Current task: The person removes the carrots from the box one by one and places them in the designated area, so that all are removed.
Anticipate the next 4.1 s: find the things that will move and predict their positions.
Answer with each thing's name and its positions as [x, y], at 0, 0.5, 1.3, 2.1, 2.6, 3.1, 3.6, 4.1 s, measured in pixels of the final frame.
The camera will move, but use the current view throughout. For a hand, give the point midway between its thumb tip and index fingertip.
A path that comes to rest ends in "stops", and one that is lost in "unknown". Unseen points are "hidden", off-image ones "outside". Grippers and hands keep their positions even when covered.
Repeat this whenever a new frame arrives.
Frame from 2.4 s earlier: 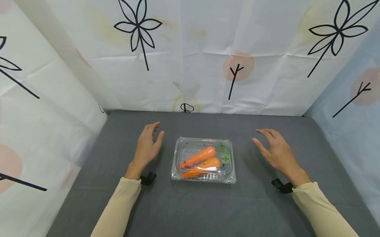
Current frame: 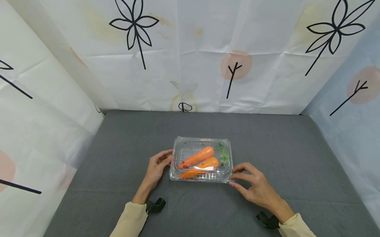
clear plastic clamshell box lid: [202, 158] [203, 158] [203, 158] [202, 157] [202, 157] [202, 153] [202, 144] [202, 136]
right hand: [229, 184] [229, 183] [230, 182] [229, 182] [230, 183] [233, 176] [235, 160] [235, 145]

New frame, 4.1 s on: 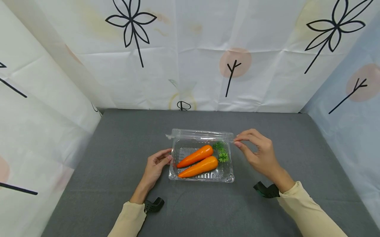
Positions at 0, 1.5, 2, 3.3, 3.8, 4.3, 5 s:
clear plastic clamshell box lid: [201, 135] [200, 120] [200, 119] [201, 124] stops
right hand: [235, 144] [230, 104] [228, 99] [222, 110] [220, 117] [223, 116] [213, 132]

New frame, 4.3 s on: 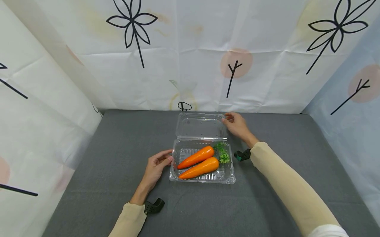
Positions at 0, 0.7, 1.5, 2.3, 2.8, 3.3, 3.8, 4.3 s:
light orange carrot: [202, 169] [202, 169] [202, 169] [200, 170] [199, 165] [211, 143] [249, 136] [276, 141]
right hand: [224, 117] [213, 133] [204, 165] [204, 172] [204, 167] [216, 149] [252, 142] [280, 146]

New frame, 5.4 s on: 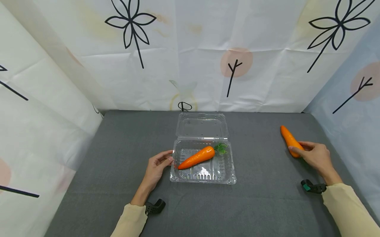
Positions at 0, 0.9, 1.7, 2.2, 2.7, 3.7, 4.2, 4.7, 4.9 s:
right hand: [296, 145] [297, 140] [259, 137] [225, 145] [205, 153] [202, 159] [204, 163] [202, 159] [203, 155]

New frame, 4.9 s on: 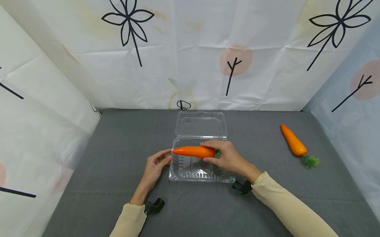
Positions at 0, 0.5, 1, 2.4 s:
darker orange carrot: [197, 152] [208, 139] [238, 130] [264, 138]
right hand: [202, 154] [213, 144] [242, 137] [267, 141]

